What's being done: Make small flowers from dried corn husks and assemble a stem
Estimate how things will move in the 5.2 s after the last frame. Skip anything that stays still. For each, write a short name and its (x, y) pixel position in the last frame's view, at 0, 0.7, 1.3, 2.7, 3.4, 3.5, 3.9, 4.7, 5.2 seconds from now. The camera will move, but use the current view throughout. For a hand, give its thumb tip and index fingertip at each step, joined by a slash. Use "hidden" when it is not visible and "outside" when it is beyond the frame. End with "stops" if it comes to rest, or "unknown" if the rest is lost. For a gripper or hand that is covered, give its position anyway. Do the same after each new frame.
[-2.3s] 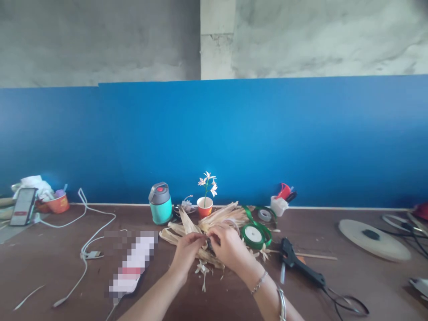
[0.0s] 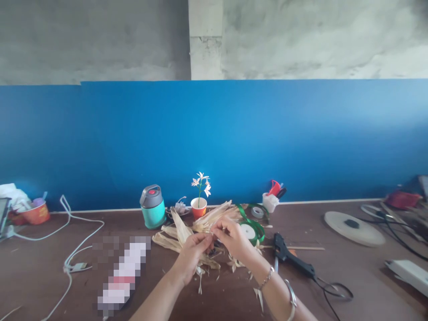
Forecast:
left hand: (213, 235)/(215, 246) (216, 236)/(215, 242) (216, 238)/(215, 245) (215, 238)/(214, 246) (209, 233)/(209, 238) (210, 235)/(209, 242) (209, 233)/(210, 240) (215, 236)/(216, 242) (216, 235)/(219, 242)
right hand: (214, 229)/(213, 235) (213, 229)/(214, 236) (211, 230)/(213, 239) (212, 228)/(213, 234) (209, 238)/(211, 243) (208, 236)/(211, 242) (215, 236)/(212, 233) (211, 229)/(213, 235) (211, 227)/(216, 236)

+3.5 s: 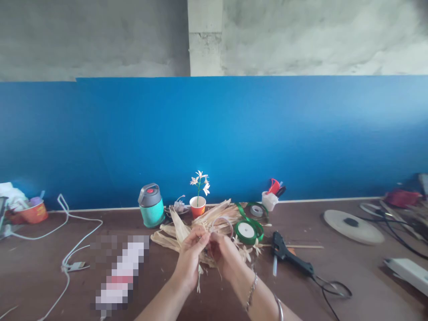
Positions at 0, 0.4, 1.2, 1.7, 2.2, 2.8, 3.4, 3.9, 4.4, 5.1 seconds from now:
black hot glue gun: (288, 255) (288, 255) (288, 255) (288, 255) (288, 255) (288, 255) (288, 255) (281, 250) (259, 228) (231, 223)
left hand: (209, 234)/(208, 241) (208, 232)/(209, 239) (214, 235)/(215, 241) (215, 234)/(218, 241) (213, 234)/(217, 241) (213, 236)/(214, 242) (213, 238)/(213, 244) (219, 244)/(217, 249) (216, 240)/(215, 248) (215, 244)/(216, 250)
right hand: (207, 235)/(210, 241) (214, 235)/(211, 232) (209, 228)/(212, 234) (210, 226)/(215, 234) (208, 229)/(212, 238) (209, 228)/(212, 235) (224, 215)/(215, 216) (297, 270)/(289, 250) (251, 232)/(253, 232) (216, 232)/(221, 231)

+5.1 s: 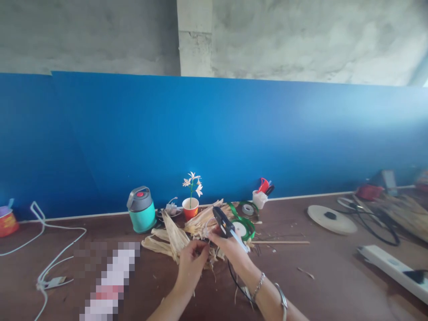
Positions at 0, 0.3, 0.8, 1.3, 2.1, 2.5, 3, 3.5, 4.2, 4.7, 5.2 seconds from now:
black hot glue gun: (224, 224) (225, 222) (228, 221) (223, 248) (233, 243) (240, 236) (234, 239) (237, 237) (234, 240) (237, 237) (238, 236)
left hand: (208, 245)/(209, 251) (211, 244)/(211, 251) (210, 243)/(209, 250) (201, 238)/(201, 243) (209, 241)/(208, 249) (218, 255)/(216, 263) (215, 256)/(218, 259) (214, 253)/(218, 258) (214, 256)/(216, 259) (212, 255)/(217, 259) (215, 253)/(217, 258)
right hand: (210, 233)/(214, 231) (212, 233)/(216, 231) (215, 229)/(217, 229) (220, 252)/(219, 255) (223, 244)/(225, 245) (223, 244)/(229, 245) (219, 246)/(224, 248) (222, 242)/(224, 245) (219, 245)/(223, 247) (224, 244)/(225, 242) (223, 242)/(225, 241)

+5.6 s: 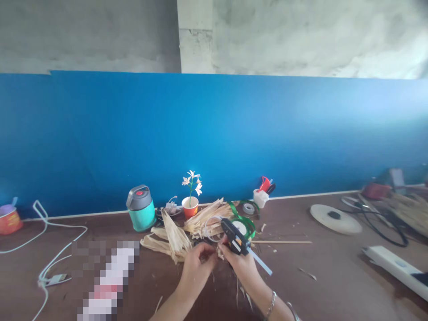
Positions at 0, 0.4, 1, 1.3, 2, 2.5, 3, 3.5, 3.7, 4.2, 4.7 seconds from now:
black hot glue gun: (235, 236) (234, 237) (237, 236) (235, 236) (227, 243) (221, 248) stops
left hand: (216, 252)/(216, 256) (214, 253)/(216, 258) (212, 254)/(216, 259) (213, 254)/(216, 256) (205, 238)/(206, 243) stops

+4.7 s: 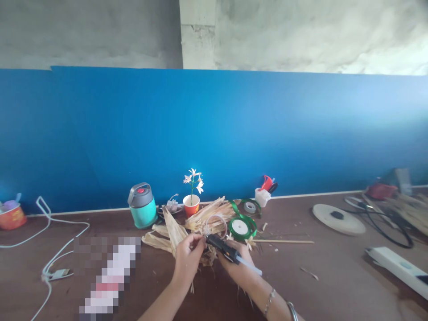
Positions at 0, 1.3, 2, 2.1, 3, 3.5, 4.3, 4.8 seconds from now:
black hot glue gun: (223, 248) hidden (267, 243) (272, 248) (268, 253) stops
small corn husk petal: hidden hidden hidden hidden hidden hidden (227, 211) (263, 192)
left hand: (206, 236)/(206, 243) (202, 237)/(203, 242) (203, 236)/(203, 238) (202, 235)/(202, 237) (194, 233)/(195, 234) (190, 231)/(191, 232) (194, 232)/(194, 235) (195, 233)/(196, 235)

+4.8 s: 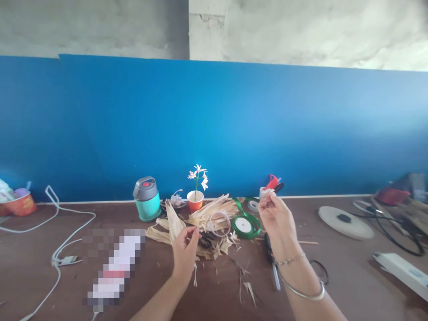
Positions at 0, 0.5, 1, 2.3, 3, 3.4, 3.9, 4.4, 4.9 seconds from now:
small corn husk petal: (270, 191) (318, 190) (348, 196) hidden (210, 222) (210, 222) (295, 193) hidden hidden
left hand: (199, 228)/(199, 230) (199, 228)/(199, 230) (201, 229)/(201, 231) (202, 230)/(202, 232) (206, 230)/(206, 239) (206, 230)/(206, 239) (206, 230)/(206, 238) (205, 230)/(206, 237) (209, 231)/(209, 238)
right hand: (269, 192)/(272, 192) (315, 194)/(320, 195) (336, 204)/(344, 205) unknown

